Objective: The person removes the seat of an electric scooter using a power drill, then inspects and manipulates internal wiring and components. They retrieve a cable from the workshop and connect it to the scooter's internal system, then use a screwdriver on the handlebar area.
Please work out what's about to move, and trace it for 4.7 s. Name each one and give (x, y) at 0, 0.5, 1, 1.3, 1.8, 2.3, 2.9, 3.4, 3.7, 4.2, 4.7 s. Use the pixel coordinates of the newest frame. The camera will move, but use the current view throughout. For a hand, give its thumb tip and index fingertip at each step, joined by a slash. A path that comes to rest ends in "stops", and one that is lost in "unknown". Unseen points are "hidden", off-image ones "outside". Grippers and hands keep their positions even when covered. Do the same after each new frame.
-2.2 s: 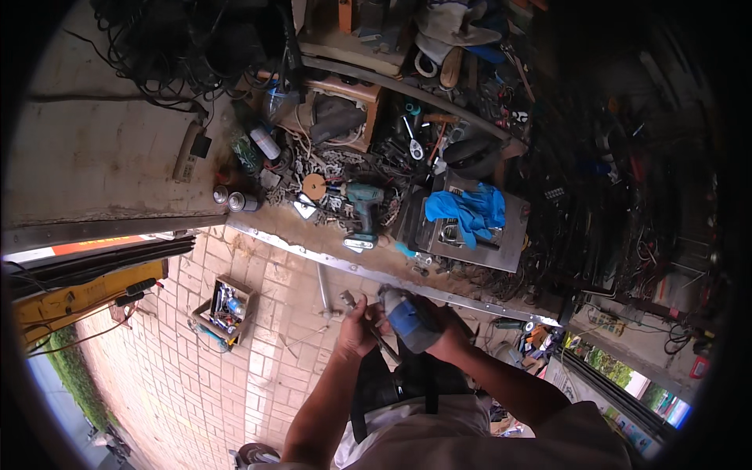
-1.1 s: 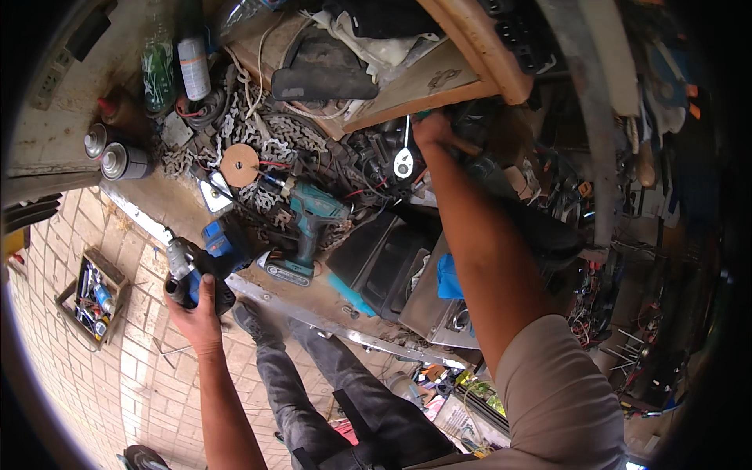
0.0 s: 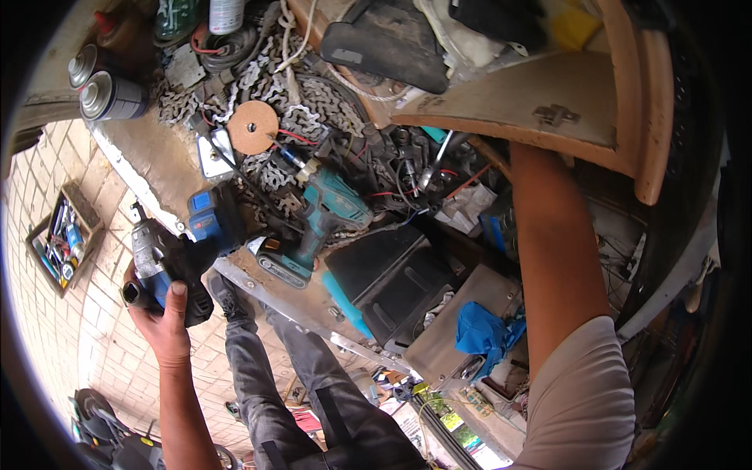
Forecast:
blue cordless impact wrench: (174, 261) (169, 260) (186, 241) (192, 266) (211, 287) (211, 287) (211, 287) (190, 265) hidden hidden hidden
slim silver socket extension: (135, 294) (134, 297) (171, 258) (155, 272) (268, 457) (291, 453) (246, 446) outside outside hidden hidden
long dark extension bar: hidden hidden (476, 177) (477, 301) (317, 440) (312, 429) (255, 431) outside outside hidden hidden
left hand: (176, 283)/(144, 255) (174, 288)/(140, 255) (207, 259)/(183, 244) (196, 280)/(173, 281) (301, 466)/(287, 455) (314, 459)/(294, 457) (268, 450)/(264, 449) outside outside unknown
right hand: (493, 92)/(499, 100) (501, 93)/(506, 101) (501, 140)/(496, 141) (488, 320)/(457, 277) (359, 435)/(316, 421) (419, 205)/(388, 220) (292, 231)/(310, 218) (201, 268)/(244, 230) outside unknown

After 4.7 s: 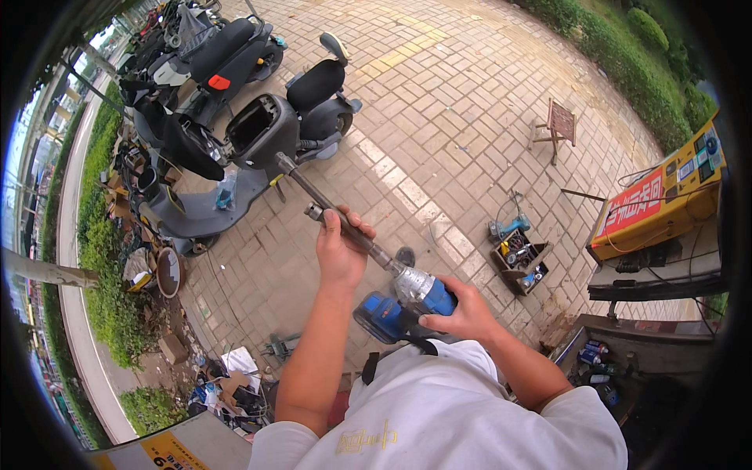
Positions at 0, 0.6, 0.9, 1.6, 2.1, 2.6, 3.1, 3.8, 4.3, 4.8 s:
blue cordless impact wrench: (417, 297) (306, 115) (281, 86) (280, 42) (280, 29) outside outside (249, 99) (242, 122) (244, 124)
slim silver socket extension: (318, 216) (269, 144) (238, 122) (215, 104) (217, 98) (220, 96) (230, 110) (242, 128) (249, 146) (249, 148)
long dark extension bar: (338, 217) (252, 125) (257, 93) (255, 82) (252, 70) (244, 49) (234, 28) (257, 129) (259, 150) (259, 151)
left hand: (328, 210)/(344, 211) (256, 120)/(264, 129) (245, 111)/(250, 120) (229, 97)/(220, 103) (231, 92)/(223, 97) (235, 92)/(234, 95) (233, 63)/(233, 66) (259, 143)/(263, 144) (263, 165)/(268, 163) (264, 166)/(269, 163)
right hand: (426, 320)/(431, 284) (330, 153)/(330, 127) (308, 109)/(316, 95) (304, 51)/(307, 44) (307, 37)/(303, 31) outside outside (261, 110)/(264, 104) (253, 132)/(258, 123) (253, 134)/(258, 126)

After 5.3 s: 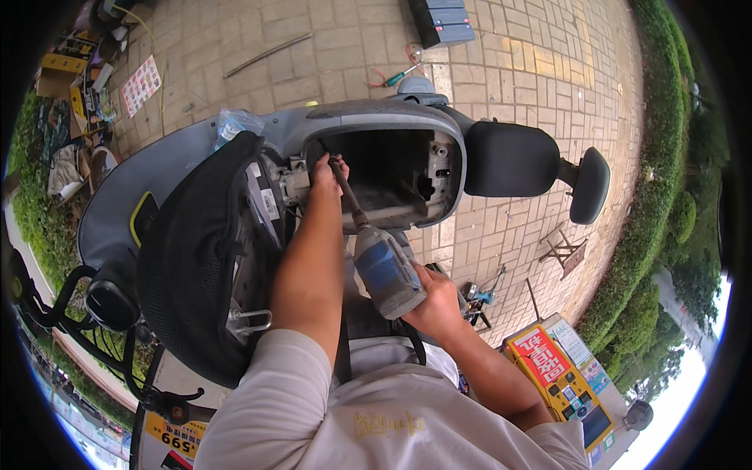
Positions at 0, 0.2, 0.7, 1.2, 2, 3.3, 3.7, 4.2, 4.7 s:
blue cordless impact wrench: (389, 273) (375, 276) (417, 239) (435, 235) (379, 240) (399, 266) (413, 283) (407, 273) (393, 276)
slim silver socket extension: (327, 153) (327, 153) (335, 151) (339, 150) (318, 152) (330, 160) (345, 182) (340, 180) (336, 182)
long dark extension bar: (348, 193) (339, 196) (369, 181) (382, 178) (334, 180) (355, 199) (369, 219) (363, 214) (355, 216)
left hand: (325, 151)/(336, 154) (318, 153)/(332, 152) (343, 149)/(360, 151) (357, 146)/(362, 153) (314, 148)/(331, 140) (348, 158)/(349, 169) (358, 180)/(361, 189) (351, 175)/(353, 188) (354, 183)/(353, 193)
right hand: (395, 298)/(404, 264) (393, 296)/(398, 259) (414, 268)/(419, 238) (416, 259)/(421, 246) (394, 260)/(397, 200) (401, 290)/(417, 235) (417, 305)/(434, 258) (405, 293)/(422, 248) (388, 299)/(405, 257)

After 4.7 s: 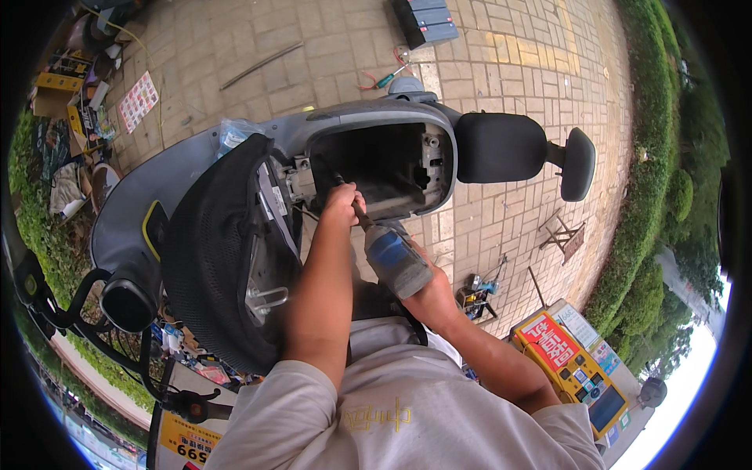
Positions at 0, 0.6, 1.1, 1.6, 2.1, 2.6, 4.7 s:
blue cordless impact wrench: (397, 260) (370, 271) (378, 277) (383, 276) (383, 276) (419, 254) (485, 316)
slim silver socket extension: (337, 179) (331, 178) (335, 181) (336, 182) (336, 182) (340, 178) (379, 204)
long dark extension bar: (357, 209) (340, 212) (348, 219) (349, 220) (351, 221) (367, 209) (419, 254)
left hand: (353, 180)/(353, 189) (333, 176)/(347, 172) (344, 185)/(351, 187) (344, 187)/(350, 189) (345, 186)/(352, 188) (351, 178)/(354, 188) (432, 254)/(447, 262)
right hand: (394, 282)/(406, 240) (388, 283)/(382, 241) (397, 292)/(392, 249) (398, 294)/(396, 247) (398, 294)/(397, 247) (415, 276)/(420, 242) (480, 343)/(489, 297)

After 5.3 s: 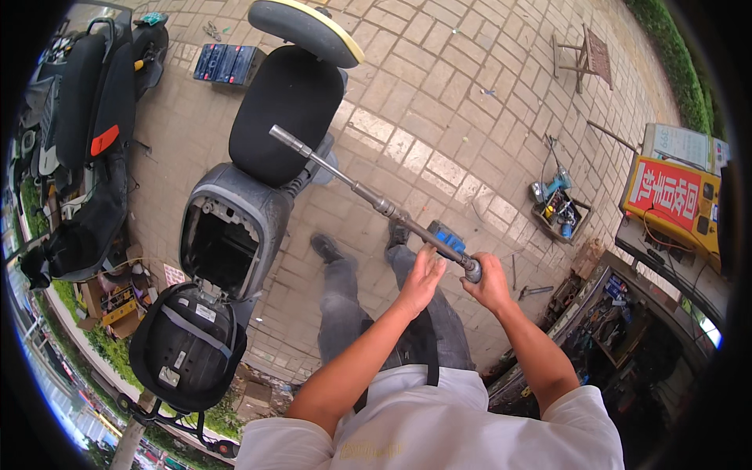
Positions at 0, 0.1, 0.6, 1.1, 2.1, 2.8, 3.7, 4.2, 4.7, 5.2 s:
blue cordless impact wrench: (461, 256) (459, 246) (439, 223) (439, 219) (433, 223) stops
slim silver socket extension: (313, 156) (364, 141) (452, 131) (449, 129) (319, 234) hidden hidden hidden hidden hidden
long dark extension bar: (414, 227) (436, 211) (452, 181) (450, 173) (417, 192) stops
black scooter seat with storage bucket: (200, 311) (200, 311) (200, 311) (200, 311) (201, 323) (235, 246) (218, 259) (197, 310) (215, 364) (412, 350)
left hand: (440, 258)/(434, 242) (416, 260)/(403, 249) (303, 306)/(300, 306) (334, 305)/(333, 305) (222, 367)/(225, 349) (209, 300)/(224, 295) (200, 297)/(209, 283) (203, 361)/(212, 346) (192, 399)/(205, 381) (297, 383)/(320, 357)
right hand: (465, 282)/(474, 259) (465, 268)/(476, 252) (439, 225)/(449, 224) (438, 224)/(455, 219) (235, 277)/(249, 263) (260, 174)/(258, 185) (256, 182)/(259, 189) (219, 226)/(243, 219) (415, 263)/(390, 248) (665, 239)/(638, 222)

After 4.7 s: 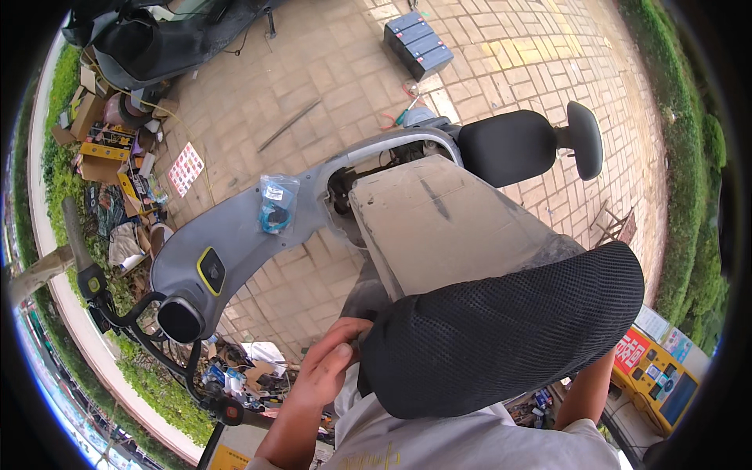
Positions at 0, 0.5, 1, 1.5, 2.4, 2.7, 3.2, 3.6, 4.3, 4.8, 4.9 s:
black scooter seat with storage bucket: (484, 305) (565, 331) (508, 245) (497, 224) (494, 220) (493, 220) (492, 227) stops
left hand: (348, 344)/(369, 325) (484, 345)/(496, 329) (447, 244)/(451, 249) (445, 224)/(447, 233) (457, 240)/(443, 241) (402, 263)/(400, 263) (330, 237)/(329, 235) (335, 203)/(317, 205) (360, 204)/(347, 197) (394, 164)/(399, 165) (390, 166)/(395, 164)
right hand: (611, 283)/(595, 276) (643, 328)/(634, 318) (560, 225)/(551, 228) (541, 189)/(534, 191) (526, 175)/(526, 164) (520, 175)/(518, 165) (511, 191)/(509, 175) (504, 189)/(509, 185) (480, 111)/(486, 107) stops

